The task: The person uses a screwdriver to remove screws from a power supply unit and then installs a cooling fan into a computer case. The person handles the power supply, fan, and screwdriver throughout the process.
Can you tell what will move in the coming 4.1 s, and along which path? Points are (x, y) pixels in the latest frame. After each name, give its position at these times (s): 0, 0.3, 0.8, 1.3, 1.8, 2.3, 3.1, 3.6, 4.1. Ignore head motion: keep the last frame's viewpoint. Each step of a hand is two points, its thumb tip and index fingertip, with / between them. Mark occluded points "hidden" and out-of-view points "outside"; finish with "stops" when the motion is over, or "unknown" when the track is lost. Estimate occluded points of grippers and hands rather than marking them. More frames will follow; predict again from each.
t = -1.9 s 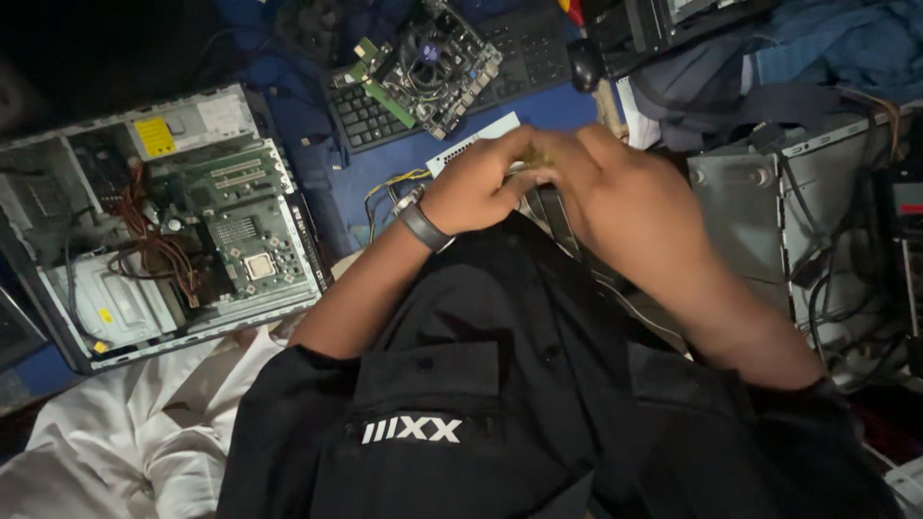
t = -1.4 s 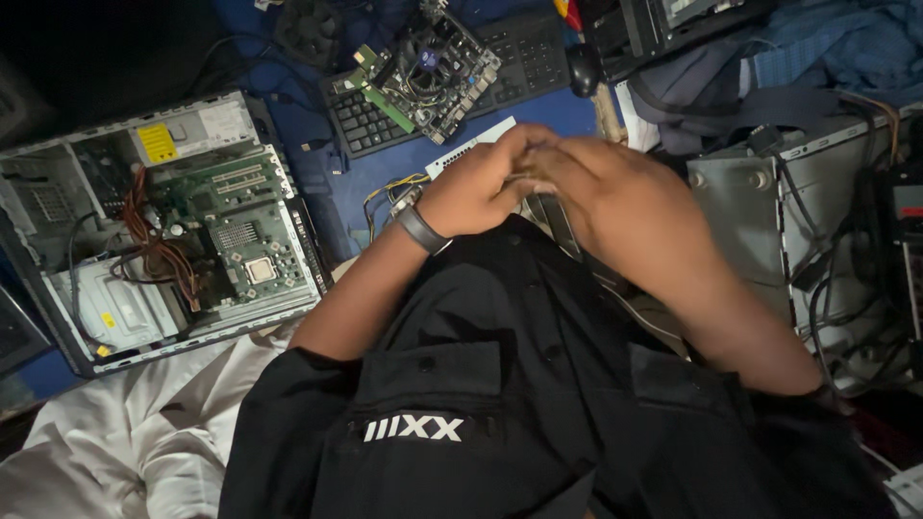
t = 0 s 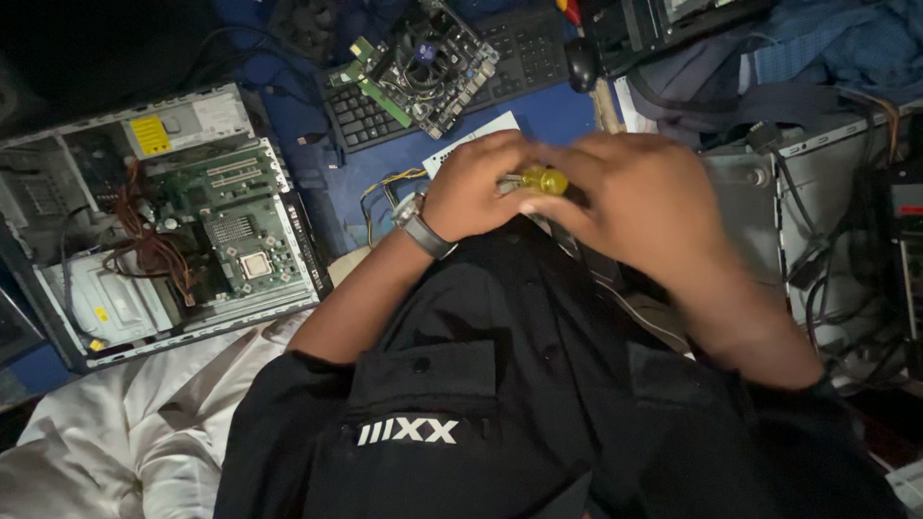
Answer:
yellow screwdriver: (537, 180) (553, 165) (537, 161) (521, 178) (513, 180) (522, 167) (542, 153) (530, 171) (516, 165)
left hand: (534, 192)/(553, 146) (537, 190)/(557, 151) (531, 177)/(549, 144) (530, 188)/(554, 130) (527, 193)/(546, 161) (537, 190)/(540, 145) (534, 169)/(547, 142) (532, 181)/(544, 142) (522, 172)/(538, 128)
right hand: (525, 202)/(572, 174) (538, 170)/(587, 166) (545, 184)/(570, 161) (537, 200)/(555, 170) (539, 212)/(544, 189) (531, 196)/(551, 160) (541, 167)/(578, 153) (545, 192)/(549, 150) (535, 198)/(530, 149)

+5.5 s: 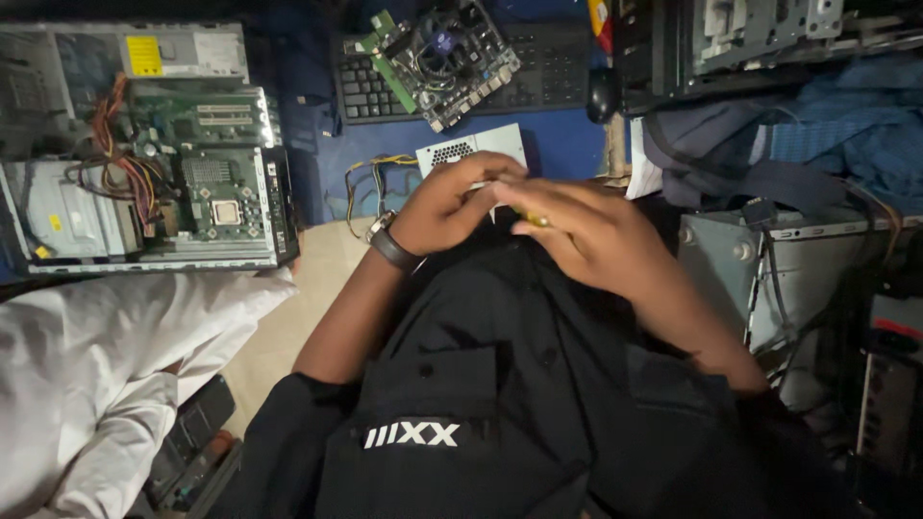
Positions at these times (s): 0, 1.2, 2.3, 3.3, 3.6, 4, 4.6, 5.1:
yellow screwdriver: (525, 213) (729, 214) (761, 180) (609, 190) (627, 190) (639, 203) (538, 188) (477, 158)
left hand: (498, 191)/(517, 165) (507, 29)/(500, 22) (533, 18)/(538, 25) (382, 129)/(395, 125) (393, 139)/(395, 136) (407, 190)/(412, 180) (442, 179)/(447, 172) (440, 160)/(444, 158)
right hand: (523, 230)/(505, 188) (756, 228)/(784, 220) (808, 206)/(845, 207) (683, 223)/(719, 210) (706, 212)/(735, 204) (720, 205)/(753, 200) (556, 189)/(572, 162) (459, 179)/(473, 146)

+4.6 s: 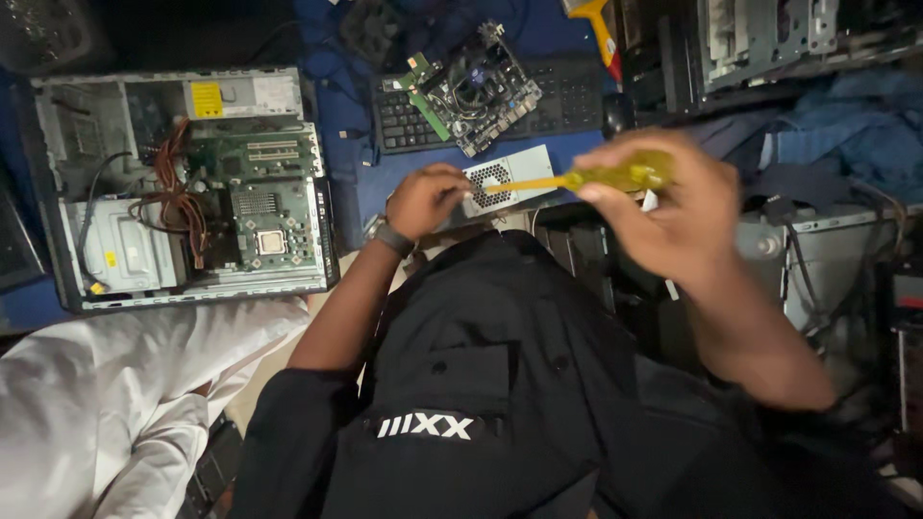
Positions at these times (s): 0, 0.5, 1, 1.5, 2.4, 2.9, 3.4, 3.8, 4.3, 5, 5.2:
yellow screwdriver: (573, 180) (508, 158) (501, 166) (487, 166) (495, 146) (487, 157) (495, 156) (482, 166) (491, 156) (503, 143) (503, 157)
left hand: (466, 191)/(471, 185) (460, 177)/(465, 175) (463, 179)/(467, 174) (474, 179)/(485, 172) (490, 167)/(491, 141) (486, 169)/(494, 135) (492, 175)/(500, 144) (488, 169)/(493, 140) (508, 181)/(500, 127) (501, 180)/(504, 141) (495, 176)/(503, 144)
right hand: (590, 180)/(606, 152) (491, 179)/(504, 146) (482, 189)/(494, 157) (490, 177)/(517, 155) (492, 171)/(528, 148) (484, 191)/(532, 169) (482, 165)/(516, 144) (486, 166)/(508, 138) (511, 185)/(478, 161) (488, 157)/(514, 139) (477, 154)/(512, 146)

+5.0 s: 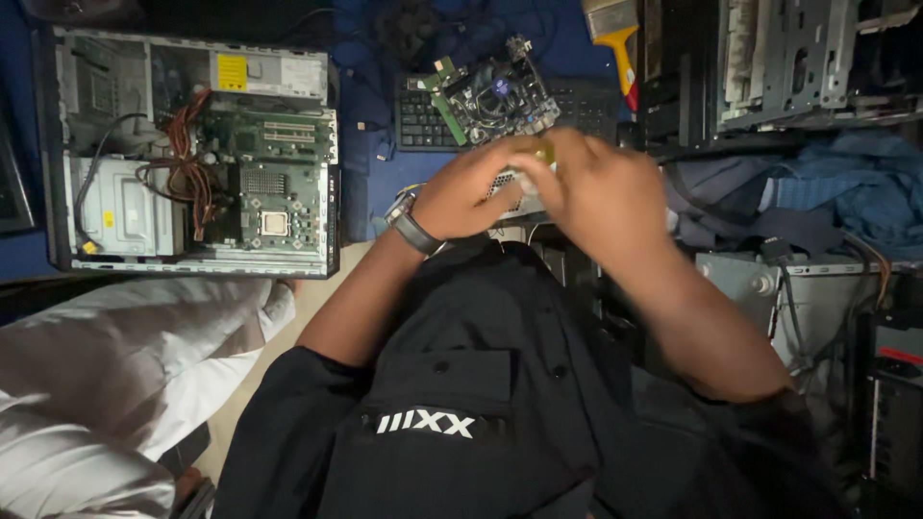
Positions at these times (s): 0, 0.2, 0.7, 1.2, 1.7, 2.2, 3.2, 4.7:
yellow screwdriver: (539, 151) (535, 165) (512, 163) (504, 135) (486, 215) (291, 295) (258, 355) (254, 302)
gray power supply unit: (512, 190) (512, 190) (512, 190) (499, 208) (509, 213) (602, 50) (565, 64) (565, 64)
open computer case: (190, 154) (190, 154) (190, 154) (190, 154) (190, 154) (190, 154) (169, 242) (208, 195)
left hand: (528, 187)/(535, 149) (520, 182)/(533, 152) (517, 163)/(521, 133) (520, 149)/(509, 120) (480, 224)/(498, 188) (322, 289)/(272, 262) (291, 323)/(294, 320) (298, 298)/(291, 290)
right hand: (523, 163)/(550, 149) (510, 158)/(546, 155) (518, 164)/(535, 148) (511, 235)/(525, 168) (522, 241)/(528, 188) (580, 104)/(637, 66) (462, 107)/(502, 67) (352, 235)/(361, 232)

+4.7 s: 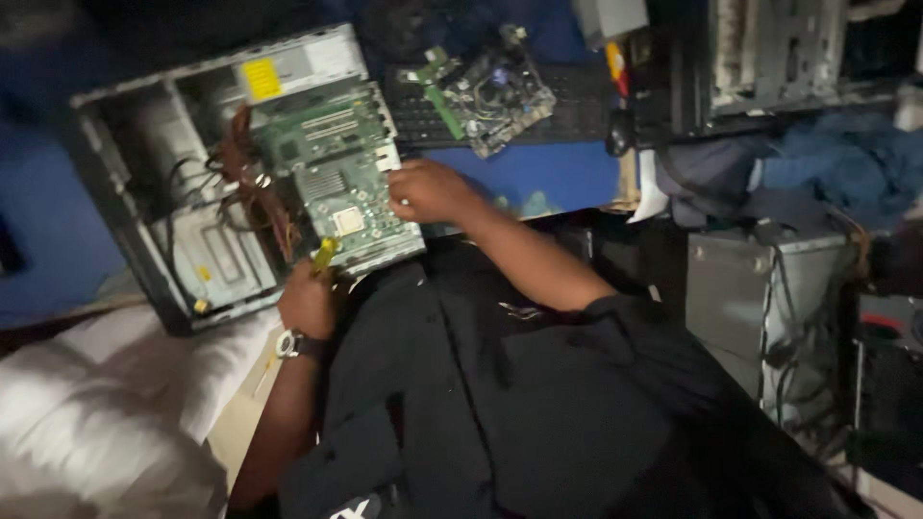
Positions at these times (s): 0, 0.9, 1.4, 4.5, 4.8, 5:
yellow screwdriver: (306, 288) (313, 293) (298, 291) outside outside outside
open computer case: (248, 180) (269, 173) (263, 169) (258, 182) stops
black computer mouse: (619, 133) (626, 125) (633, 135) (608, 61) (582, 78) (593, 90)
left hand: (349, 278)/(340, 272) (354, 276)/(348, 271) (337, 275)/(332, 270) outside unknown
right hand: (394, 207)/(402, 203) (599, 144)/(646, 123) (603, 136)/(657, 116) (609, 65)/(588, 37) (585, 93)/(571, 58) (594, 97)/(581, 66)

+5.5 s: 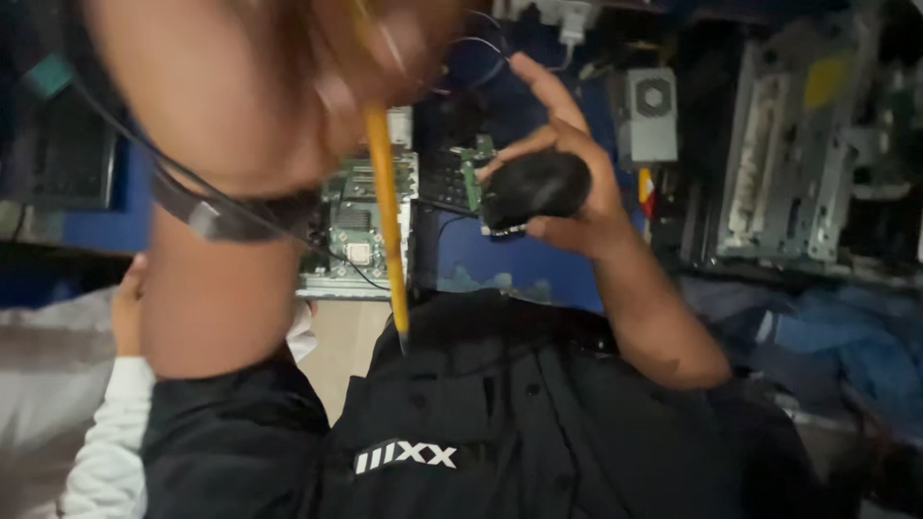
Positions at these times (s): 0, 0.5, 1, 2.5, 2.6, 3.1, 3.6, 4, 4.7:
yellow screwdriver: (378, 144) (126, 237) (242, 418) (354, 310) (354, 309) (358, 287) (335, 280) (350, 268) (416, 154)
open computer case: (325, 209) (325, 209) (325, 209) (353, 213) (350, 216) (338, 206) (339, 191) stops
black computer mouse: (537, 189) (377, 198) (112, 223) hidden hidden hidden hidden hidden hidden
black cooling fan: (468, 105) (468, 105) (468, 105) (468, 105) (468, 105) (461, 100) (479, 94) (490, 77) (457, 114)
left hand: outside/(274, 74) (252, 255)/(191, 201) (280, 393)/(278, 388) (383, 314)/(381, 304) (383, 314)/(384, 302) (384, 304)/(381, 282) (366, 286)/(367, 265) (378, 284)/(383, 264) (477, 190)/(437, 161)
right hand: (533, 225)/(507, 158) (393, 241)/(337, 211) (121, 251)/(105, 224) (461, 266)/(472, 253) (460, 265)/(470, 251) (497, 144)/(514, 113) (502, 125)/(517, 89) (545, 81)/(549, 65) (531, 115)/(516, 104)

